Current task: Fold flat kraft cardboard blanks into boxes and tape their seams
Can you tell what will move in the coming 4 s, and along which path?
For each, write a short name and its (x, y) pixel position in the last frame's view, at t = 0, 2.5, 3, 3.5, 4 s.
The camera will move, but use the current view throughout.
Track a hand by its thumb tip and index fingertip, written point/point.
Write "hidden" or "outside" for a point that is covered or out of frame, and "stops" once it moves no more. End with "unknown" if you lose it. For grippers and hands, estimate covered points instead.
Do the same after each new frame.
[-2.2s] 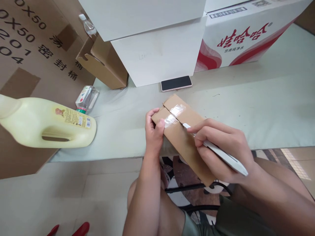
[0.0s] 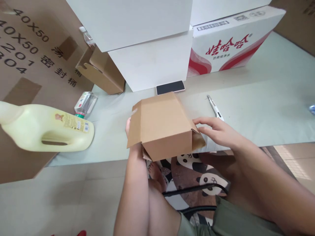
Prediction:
small kraft cardboard box: (161, 126) (168, 123) (186, 140) (178, 136) (162, 114)
right hand: (197, 128)/(190, 131) (209, 111)/(210, 114) (204, 114)/(203, 122) (206, 112)/(200, 113) (224, 112)/(205, 115)

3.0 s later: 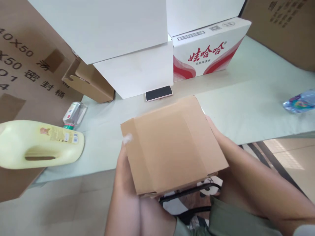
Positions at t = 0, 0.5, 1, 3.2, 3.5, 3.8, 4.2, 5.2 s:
white utility knife: (196, 106) (196, 106) hidden (202, 114) stops
small kraft cardboard box: (172, 146) (165, 142) (149, 121) hidden hidden hidden hidden hidden
small kraft cardboard box: (91, 82) (91, 82) (91, 82) (91, 82) (91, 82) (91, 82) (91, 82) (142, 129)
left hand: (133, 139)/(150, 141) (126, 125)/(138, 128) (114, 127)/(115, 125) unknown
right hand: (188, 119)/(189, 126) (189, 117)/(185, 118) (202, 117)/(189, 119) (199, 128)/(199, 127) (177, 127)/(177, 126) (140, 120)/(140, 121) (98, 104)/(93, 103) (156, 125)/(156, 129)

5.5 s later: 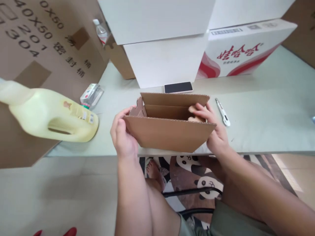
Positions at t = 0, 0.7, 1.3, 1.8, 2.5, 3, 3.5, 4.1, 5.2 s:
white utility knife: (223, 113) (223, 113) (223, 113) (223, 113) (223, 113) (216, 108) (230, 108) (218, 129) (233, 124)
small kraft cardboard box: (170, 125) (183, 124) (165, 105) (182, 108) (180, 115) (180, 114) (182, 115) (182, 114) (183, 116)
left hand: (115, 119)/(130, 111) (161, 117)/(149, 103) (136, 115)/(136, 114) (165, 121)/(170, 133) (172, 123)/(173, 115) (171, 124)/(174, 116) (172, 126)/(175, 116) (176, 125)/(179, 114) (174, 123)/(179, 115)
right hand: (206, 124)/(197, 114) (226, 124)/(219, 108) (202, 125)/(190, 115) (205, 135)/(202, 119) (218, 113)/(213, 110) (215, 116)/(217, 110) (217, 120)/(218, 99) (209, 124)/(204, 128) (219, 121)/(214, 126)

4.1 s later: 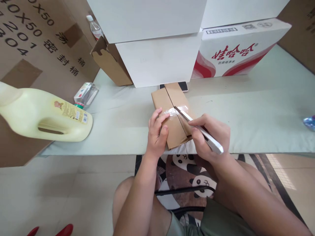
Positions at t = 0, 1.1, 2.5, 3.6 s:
white utility knife: (203, 132) (227, 127) (245, 108) (224, 107)
left hand: (165, 127)/(170, 116) (163, 125)/(169, 117) (156, 124)/(160, 117) (150, 125)/(147, 119)
right hand: (195, 128)/(190, 131) (206, 124)/(201, 129) (249, 106)/(236, 111) (196, 131)/(189, 118)

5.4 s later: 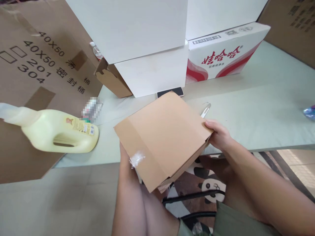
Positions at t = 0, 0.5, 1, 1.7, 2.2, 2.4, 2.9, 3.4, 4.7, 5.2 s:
small kraft cardboard box: (163, 139) (166, 139) (168, 139) (165, 124) (279, 76) outside hidden hidden hidden hidden
small kraft cardboard box: (113, 79) (113, 79) (113, 79) (113, 79) (113, 79) (113, 79) (113, 79) (113, 79) (166, 128) (173, 129)

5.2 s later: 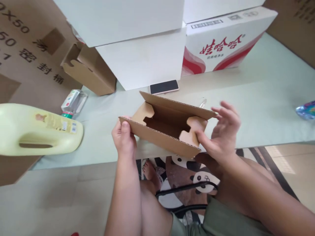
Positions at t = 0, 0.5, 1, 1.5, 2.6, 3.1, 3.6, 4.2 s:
white utility knife: (203, 104) (203, 104) (203, 104) (203, 104) (203, 104) (203, 104) (203, 104) (193, 112)
small kraft cardboard box: (166, 126) (160, 130) (157, 124) (157, 104) (158, 122) (154, 122) (158, 122) (160, 121)
left hand: (125, 120)/(131, 123) (138, 118)/(127, 111) (123, 120)/(126, 113) (131, 120)/(150, 126) (149, 129)/(155, 116) stops
right hand: (196, 130)/(209, 112) (208, 141)/(197, 136) (201, 122)/(196, 110) (184, 142)/(179, 116) (256, 168)/(209, 161) unknown

